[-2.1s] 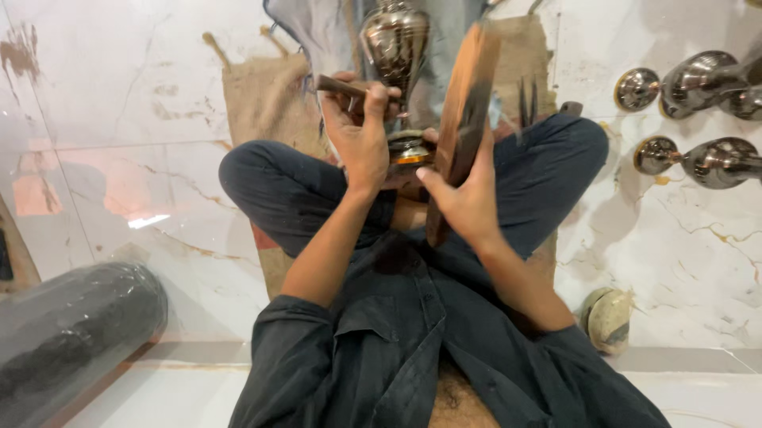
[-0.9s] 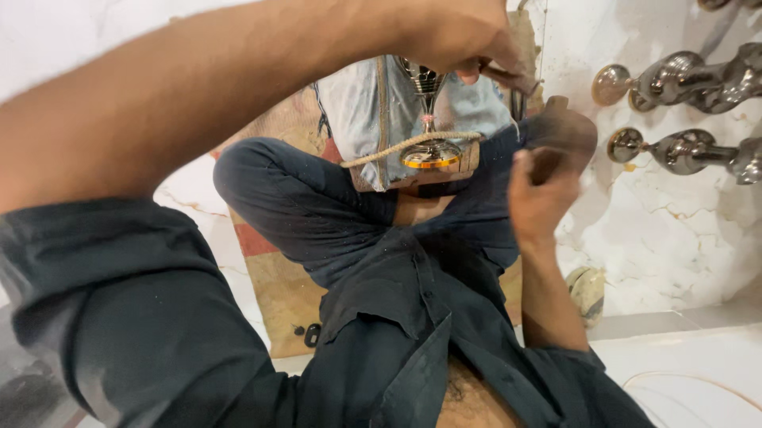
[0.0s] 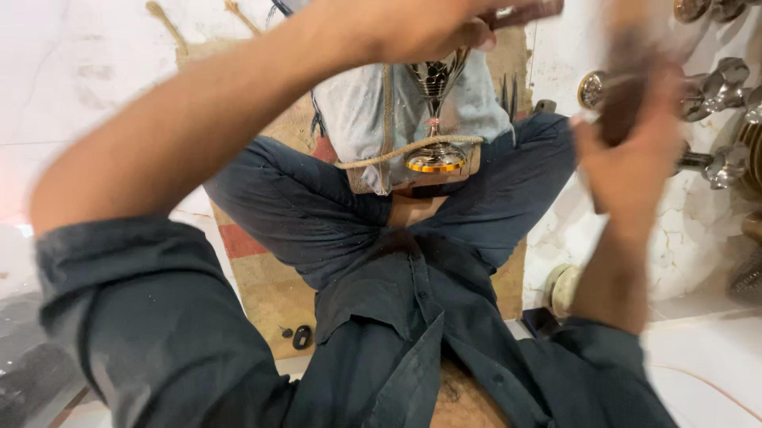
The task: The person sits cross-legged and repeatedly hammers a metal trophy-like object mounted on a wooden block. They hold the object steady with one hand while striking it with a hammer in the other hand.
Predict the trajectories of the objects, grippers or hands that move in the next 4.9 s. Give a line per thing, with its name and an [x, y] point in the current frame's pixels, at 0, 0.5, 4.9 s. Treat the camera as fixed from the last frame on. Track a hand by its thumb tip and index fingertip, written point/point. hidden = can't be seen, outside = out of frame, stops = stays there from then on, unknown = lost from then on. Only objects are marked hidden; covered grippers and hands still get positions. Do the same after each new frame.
shiny metal trophy-like vase: [435, 76] [448, 74] [452, 20]
small dark metal chisel: [522, 14] [420, 32] hidden
left hand: [482, 40]/[532, 7] [446, 35]/[432, 26] outside
right hand: [583, 124]/[654, 59] [633, 87]/outside [684, 14]/outside

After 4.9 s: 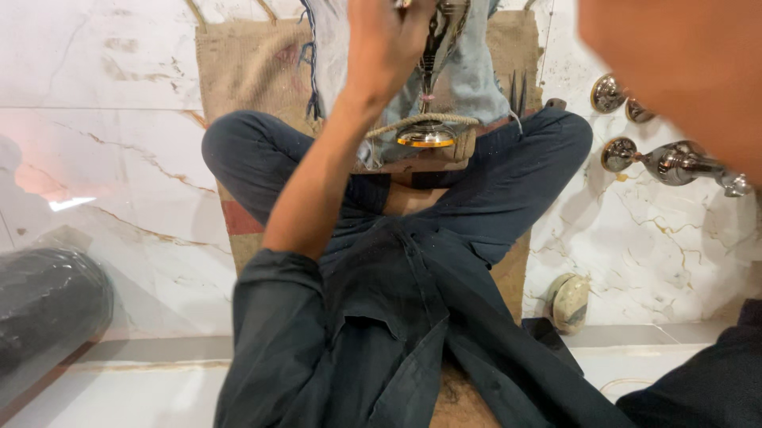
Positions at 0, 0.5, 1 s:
shiny metal trophy-like vase: [438, 42] [418, 38] [407, 39]

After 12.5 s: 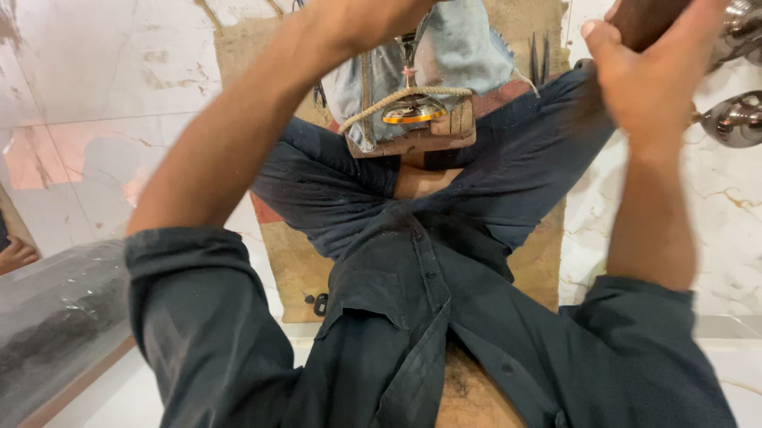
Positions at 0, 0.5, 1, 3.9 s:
long wooden mallet stick: [639, 26] [570, 59] [618, 14] [596, 30]
right hand: [614, 54]/[654, 3] [538, 96]/[601, 42] [611, 45]/outside [562, 73]/outside

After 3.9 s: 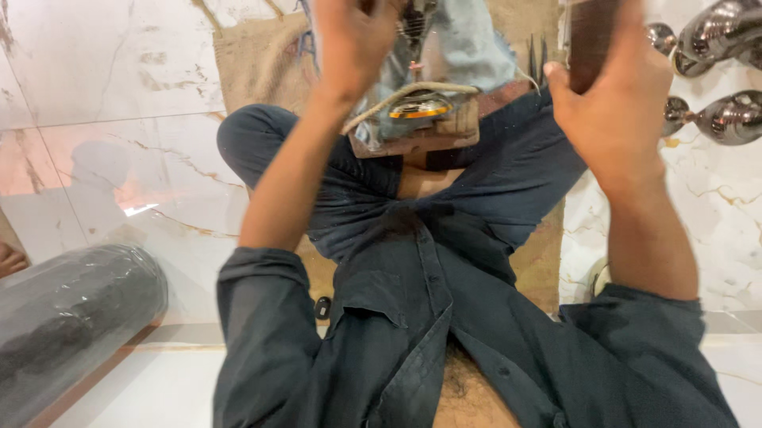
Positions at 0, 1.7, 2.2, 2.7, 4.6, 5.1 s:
shiny metal trophy-like vase: [416, 26] hidden hidden [474, 27] hidden hidden
long wooden mallet stick: [592, 38] [643, 127] [669, 50] [617, 16] [634, 80] [754, 35]
right hand: [558, 79]/outside [581, 129]/[731, 119] [665, 111]/[708, 12] [668, 71]/outside [574, 135]/[677, 88] [689, 80]/outside

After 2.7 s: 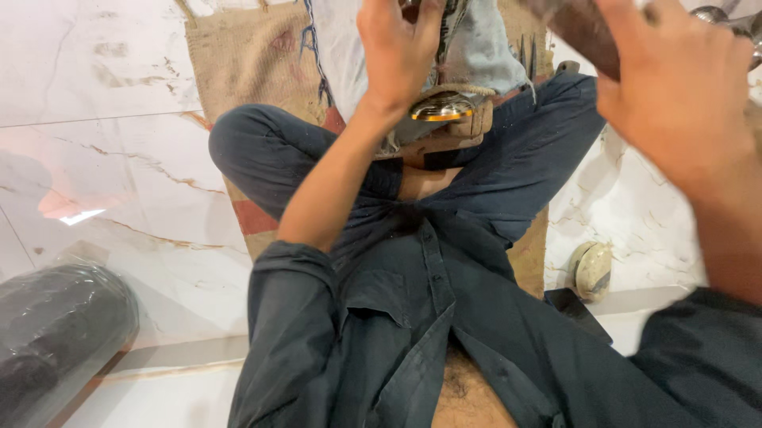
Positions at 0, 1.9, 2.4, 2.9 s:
long wooden mallet stick: [577, 26] [587, 81] [687, 46] [674, 3]
right hand: [620, 76]/[612, 6] [537, 131]/[624, 89] [635, 83]/[702, 19] [659, 46]/outside

